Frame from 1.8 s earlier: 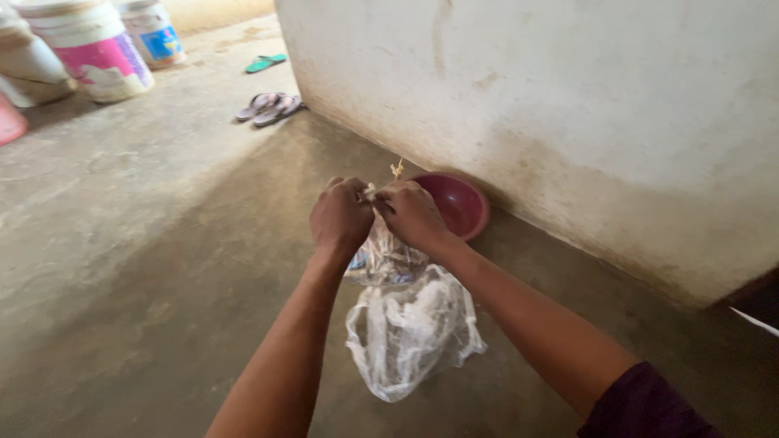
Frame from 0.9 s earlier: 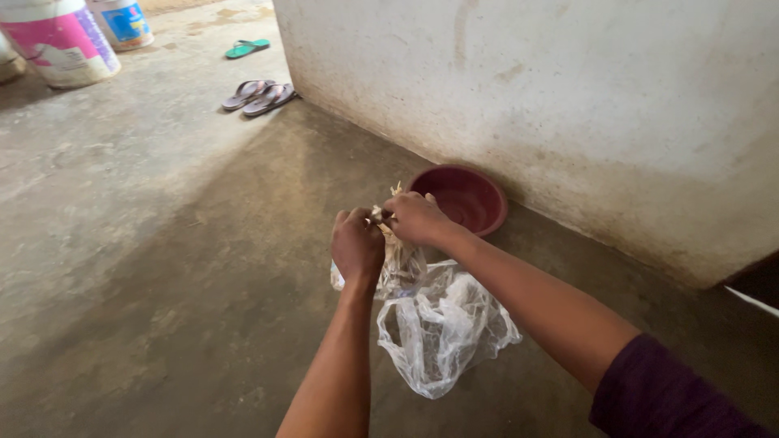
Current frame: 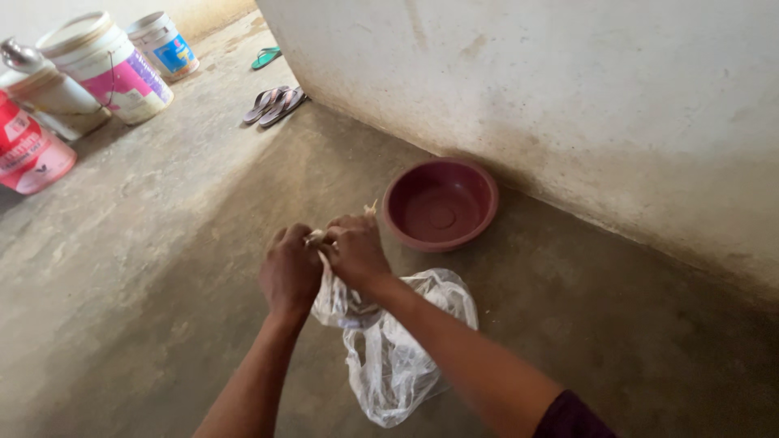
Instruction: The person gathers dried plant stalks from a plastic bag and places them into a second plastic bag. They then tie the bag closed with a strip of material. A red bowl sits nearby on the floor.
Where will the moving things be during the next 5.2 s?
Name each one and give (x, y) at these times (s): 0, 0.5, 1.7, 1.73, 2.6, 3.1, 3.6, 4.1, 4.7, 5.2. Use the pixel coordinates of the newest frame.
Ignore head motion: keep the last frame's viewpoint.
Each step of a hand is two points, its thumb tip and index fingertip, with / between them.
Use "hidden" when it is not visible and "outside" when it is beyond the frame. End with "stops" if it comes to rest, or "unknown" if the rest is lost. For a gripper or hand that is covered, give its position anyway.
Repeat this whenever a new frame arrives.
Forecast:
knotted plastic bag of dried stalks: (341, 297) (342, 284) (327, 284) (326, 284) (332, 279) (329, 263) (335, 256) stops
left hand: (310, 242)/(310, 236) (315, 244)/(309, 229) (305, 243)/(308, 236) (305, 243)/(307, 237) (301, 253)/(305, 245) (313, 260)/(314, 249) (315, 261)/(310, 231) (279, 227)/(308, 228) (283, 226)/(314, 228) (361, 275)/(348, 241)
right hand: (317, 245)/(323, 241) (320, 245)/(318, 239) (314, 246)/(322, 236) (313, 245)/(322, 237) (313, 263)/(308, 237) (323, 282)/(320, 238) (329, 280)/(318, 231) (368, 217)/(376, 221) (404, 216)/(380, 231) (355, 274)/(375, 239)

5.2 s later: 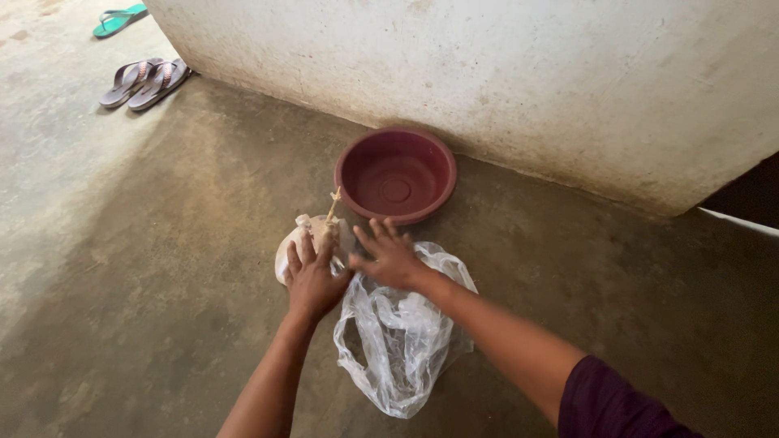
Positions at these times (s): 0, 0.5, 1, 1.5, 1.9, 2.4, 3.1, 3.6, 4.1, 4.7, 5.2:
knotted plastic bag of dried stalks: (312, 252) (312, 252) (312, 252) (312, 252) (312, 252) (312, 252) (312, 252) (312, 252) (312, 252) (327, 255) (334, 260)
empty translucent white plastic bag: (399, 331) (399, 331) (399, 331) (439, 345) (428, 325) (423, 342) (388, 274) (378, 244) (364, 252) (376, 245) (375, 258)
left hand: (353, 267)/(329, 234) (380, 294)/(368, 255) (402, 327)/(387, 283) (437, 344)/(408, 294) (407, 297)/(407, 281) (433, 299)/(410, 270) (376, 244)/(366, 232) (361, 224)/(356, 229) (350, 248)/(351, 241) (298, 240)/(292, 227) (323, 242)/(321, 238)
right hand: (350, 267)/(358, 227) (388, 319)/(387, 247) (431, 328)/(427, 256) (437, 317)/(446, 270) (444, 279)/(446, 258) (416, 272)/(424, 266) (406, 237)/(395, 255) (382, 226)/(370, 214) (366, 229)/(352, 227) (378, 214)/(380, 222) (357, 229)/(354, 222)

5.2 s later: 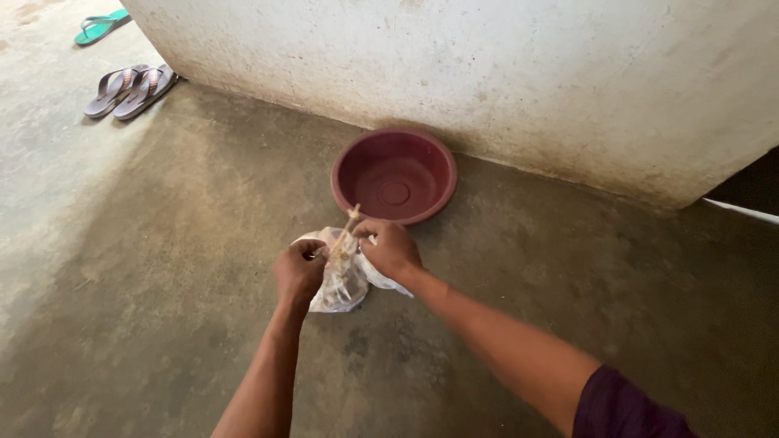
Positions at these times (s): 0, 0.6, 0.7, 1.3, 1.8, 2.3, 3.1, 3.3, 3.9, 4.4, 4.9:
knotted plastic bag of dried stalks: (336, 271) (370, 296) (370, 296) (374, 302) (381, 300) (391, 297) stops
empty translucent white plastic bag: (379, 269) (397, 279) (397, 281) (400, 289) (410, 284) (413, 280) (422, 279) stops
left hand: (325, 252)/(322, 248) (355, 260)/(358, 255) (359, 259)/(357, 255) (360, 260)/(357, 256) (383, 260)/(376, 249) (383, 259)/(385, 255) (397, 260)/(398, 258) (394, 259)/(397, 259) (400, 259)/(397, 256) (394, 260)/(391, 257) (388, 258)/(392, 258)
right hand: (360, 240)/(355, 232) (368, 264)/(369, 254) (367, 263)/(371, 253) (376, 269)/(377, 250) (385, 261)/(392, 239) (396, 260)/(398, 235) (401, 255)/(402, 236) (404, 257)/(403, 237) (400, 260)/(395, 239) stops

